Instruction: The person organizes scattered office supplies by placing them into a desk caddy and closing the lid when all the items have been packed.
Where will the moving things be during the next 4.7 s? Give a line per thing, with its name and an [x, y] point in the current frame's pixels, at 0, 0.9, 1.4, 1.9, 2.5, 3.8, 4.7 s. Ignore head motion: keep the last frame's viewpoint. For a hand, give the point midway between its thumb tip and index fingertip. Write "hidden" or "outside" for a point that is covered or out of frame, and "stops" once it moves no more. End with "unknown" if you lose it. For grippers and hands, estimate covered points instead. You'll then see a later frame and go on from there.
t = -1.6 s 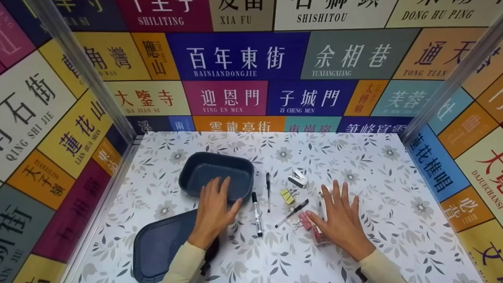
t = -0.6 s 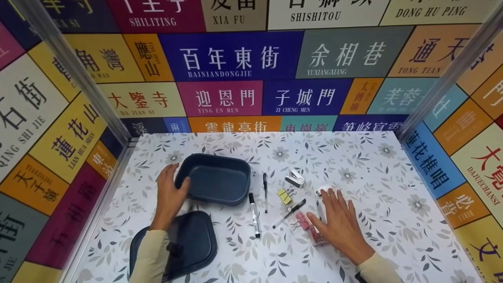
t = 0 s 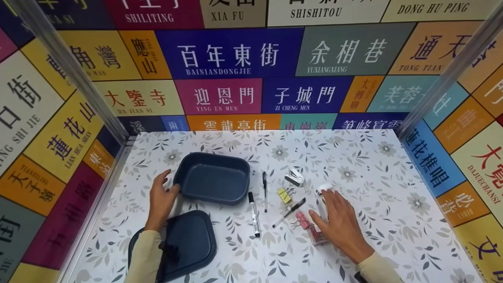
white mini stapler: [323, 189] [323, 189] [323, 189] [323, 189] [324, 189] [323, 190] [315, 182]
right hand: [322, 197] [326, 192] [327, 190] [328, 187] [330, 185] [331, 188] [322, 182]

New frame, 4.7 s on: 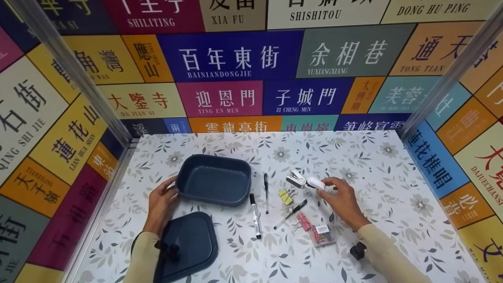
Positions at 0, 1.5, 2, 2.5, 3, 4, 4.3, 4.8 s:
white mini stapler: [316, 184] [286, 179] [270, 181] [257, 182] [244, 184] [235, 189] [234, 189] [231, 193]
right hand: [323, 183] [293, 179] [277, 181] [265, 182] [252, 184] [243, 187] [242, 188] [240, 185]

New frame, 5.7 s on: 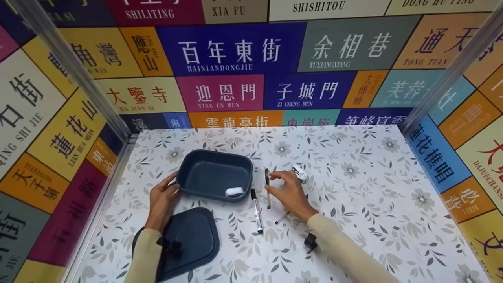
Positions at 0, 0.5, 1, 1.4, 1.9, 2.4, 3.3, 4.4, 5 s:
right hand: [271, 177] [286, 175] [298, 173] [304, 172] [307, 172] [305, 174] [309, 175] [313, 170] [300, 170]

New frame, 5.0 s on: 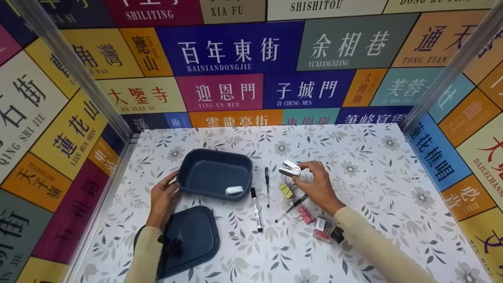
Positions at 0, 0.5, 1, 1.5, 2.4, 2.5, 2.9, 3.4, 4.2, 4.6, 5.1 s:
white open-jawed staple remover: [290, 169] [280, 171] [270, 171] [264, 173] [252, 177] [251, 177] [247, 178] [242, 178] [234, 177] stops
right hand: [299, 169] [288, 171] [279, 171] [274, 173] [262, 177] [261, 177] [258, 177] [252, 177] [251, 173] [258, 171] [267, 172]

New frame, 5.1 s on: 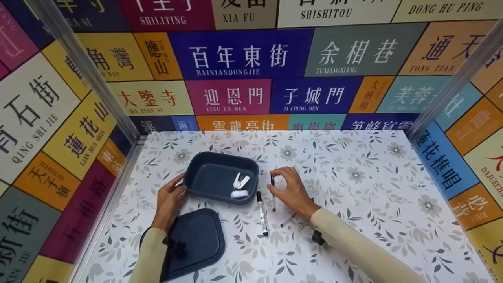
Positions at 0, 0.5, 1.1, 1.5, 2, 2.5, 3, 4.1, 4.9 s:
right hand: [274, 176] [279, 180] [293, 185] [301, 189] [307, 200] [313, 210] [322, 219] [329, 227] [334, 231]

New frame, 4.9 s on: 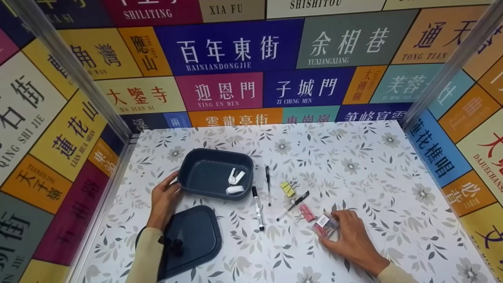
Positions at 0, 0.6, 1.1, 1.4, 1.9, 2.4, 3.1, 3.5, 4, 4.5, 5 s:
clear box of colored paper clips: [325, 226] [325, 224] [322, 222] [320, 219] [315, 211] [305, 208] [296, 206] [291, 204] [284, 199] [277, 190] [267, 185]
right hand: [329, 222] [329, 220] [326, 218] [326, 215] [320, 208] [310, 204] [300, 202] [296, 200] [288, 195] [281, 187] [272, 181]

